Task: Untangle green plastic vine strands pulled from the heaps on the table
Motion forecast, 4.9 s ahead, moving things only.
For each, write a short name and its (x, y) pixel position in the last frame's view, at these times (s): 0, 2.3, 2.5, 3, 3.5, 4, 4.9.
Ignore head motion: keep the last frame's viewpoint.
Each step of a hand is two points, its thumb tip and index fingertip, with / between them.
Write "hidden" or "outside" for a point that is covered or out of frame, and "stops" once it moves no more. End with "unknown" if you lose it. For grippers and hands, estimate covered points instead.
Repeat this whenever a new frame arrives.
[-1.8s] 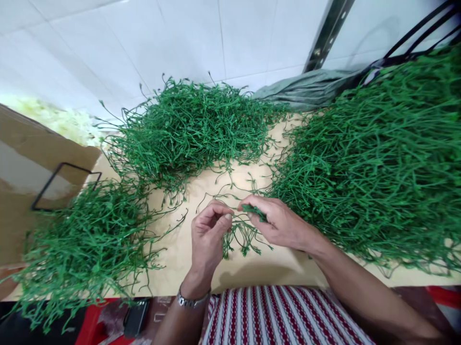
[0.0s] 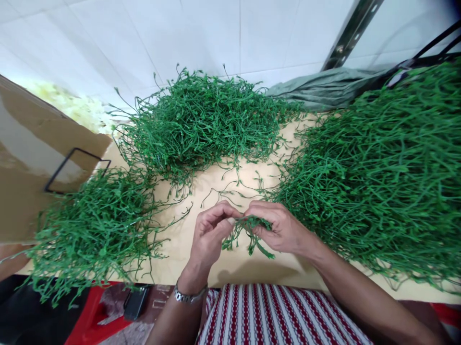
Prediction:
green plastic vine sprig: (238, 240) (238, 240) (228, 231) (225, 229) (229, 231) (238, 251) (265, 214)
left hand: (237, 219)/(242, 221) (184, 208)/(188, 220) (176, 222)/(185, 234) (191, 227)/(200, 221) (229, 228)/(230, 227) (237, 222)/(232, 221) (255, 222)/(254, 230)
right hand: (250, 223)/(249, 230) (279, 221)/(277, 211) (244, 227)/(246, 225) (239, 226)/(240, 223) (233, 231)/(234, 226) (242, 227)/(237, 233) (268, 221)/(262, 218)

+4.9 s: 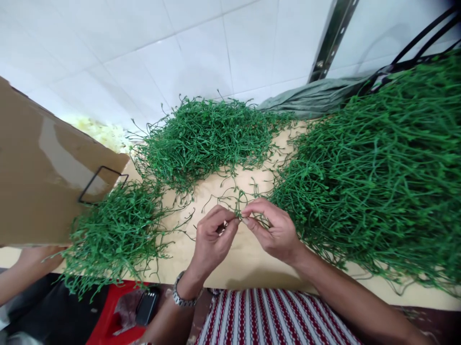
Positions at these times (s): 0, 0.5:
green plastic vine sprig: (240, 211) (235, 225)
right hand: (247, 218)/(242, 215) (231, 231)/(226, 215)

